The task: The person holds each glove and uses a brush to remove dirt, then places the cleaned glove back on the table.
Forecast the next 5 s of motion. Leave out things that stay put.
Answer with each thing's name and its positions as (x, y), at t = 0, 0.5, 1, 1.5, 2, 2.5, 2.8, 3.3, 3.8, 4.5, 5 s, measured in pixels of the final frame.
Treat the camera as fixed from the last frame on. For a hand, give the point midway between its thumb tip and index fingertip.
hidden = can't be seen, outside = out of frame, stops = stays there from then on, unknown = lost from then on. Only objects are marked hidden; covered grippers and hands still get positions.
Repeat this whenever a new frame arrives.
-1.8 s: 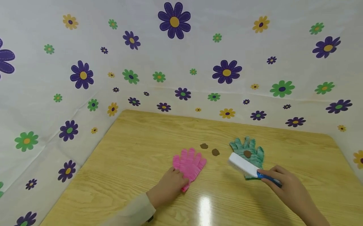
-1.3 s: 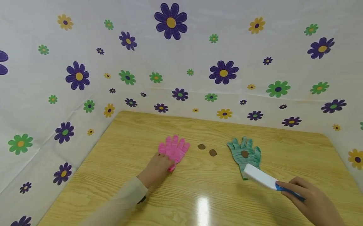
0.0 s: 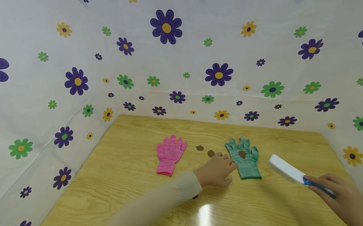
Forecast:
green knit glove: (244, 158) (245, 157) (244, 171) (248, 166) (249, 165) (249, 164) (250, 164) (250, 164) (250, 163) (250, 159) (237, 181)
flat brown piece of dirt: (242, 154) (242, 154) (244, 165) (248, 161) (248, 160) (249, 159) (249, 159) (249, 159) (249, 159) (240, 169) (233, 178)
left hand: (224, 169) (238, 171) (223, 177) (231, 175) unknown

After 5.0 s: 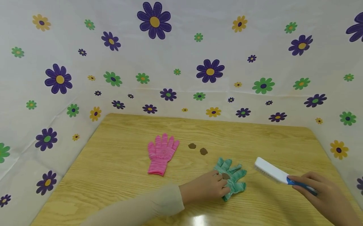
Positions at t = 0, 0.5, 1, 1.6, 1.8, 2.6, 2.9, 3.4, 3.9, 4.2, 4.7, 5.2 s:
green knit glove: (229, 180) (224, 186) (222, 187) (222, 187) (222, 187) stops
white brush with blue handle: (280, 175) (244, 182) (235, 182) (241, 176) (240, 174) (234, 185) (241, 172) (243, 174) (234, 183) (242, 170) (235, 180) (237, 176)
left hand: (214, 183) (206, 193) (204, 199) (204, 199) (205, 197) (203, 194) (202, 193) (202, 193) (205, 194) stops
right hand: (278, 178) (245, 183) (235, 181) (239, 177) (240, 176) (236, 182) (240, 174) (240, 173) (235, 180) (240, 171) (235, 180) (236, 177)

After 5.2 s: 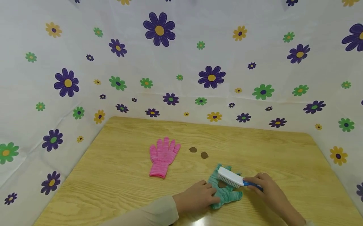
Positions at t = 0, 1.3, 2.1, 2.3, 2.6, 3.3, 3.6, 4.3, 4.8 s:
white brush with blue handle: (237, 180) (237, 182) (238, 183) (239, 180) (238, 183) (234, 184) (240, 178) (246, 168) (244, 172)
right hand: (236, 180) (236, 181) (237, 182) (237, 180) (237, 182) (235, 183) (238, 180) (242, 174) (241, 176)

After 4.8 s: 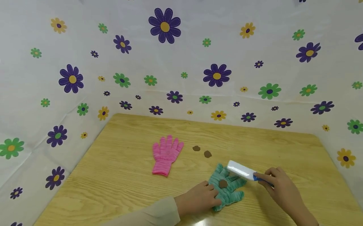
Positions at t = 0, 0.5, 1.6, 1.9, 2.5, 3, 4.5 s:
white brush with blue handle: (248, 173) (242, 182) (246, 173) (239, 183) (236, 188) (243, 179) (240, 182)
right hand: (245, 177) (244, 180) (243, 177) (240, 180) (236, 186) (243, 178) (242, 181)

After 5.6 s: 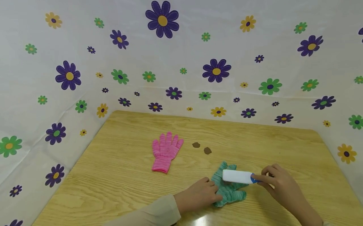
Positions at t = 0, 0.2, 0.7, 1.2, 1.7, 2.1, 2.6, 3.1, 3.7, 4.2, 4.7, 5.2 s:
white brush with blue handle: (244, 178) (240, 185) (251, 170) (244, 181) (260, 163) (239, 182) (247, 178) (257, 168) (241, 183) (251, 167) (248, 168) (245, 172)
flat brown piece of dirt: (225, 180) (225, 180) (225, 180) (225, 180) (225, 180) (228, 178) (232, 176) (236, 174) (224, 178) (227, 172) (226, 178) (226, 178)
right hand: (245, 176) (242, 180) (250, 173) (244, 180) (256, 166) (239, 181) (246, 175) (256, 168) (243, 176) (249, 167) (248, 168) (245, 172)

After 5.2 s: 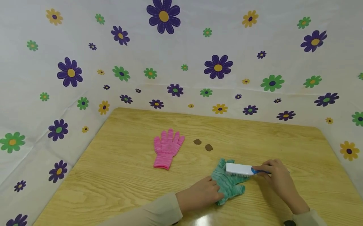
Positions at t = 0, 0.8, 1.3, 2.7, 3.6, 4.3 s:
white brush with blue handle: (246, 169) (241, 173) (243, 165) (236, 182) (253, 155) (251, 162)
flat brown piece of dirt: (227, 175) (227, 175) (227, 175) hidden (231, 155) (224, 156)
right hand: (246, 169) (241, 171) (240, 168) (236, 178) (249, 158) (247, 164)

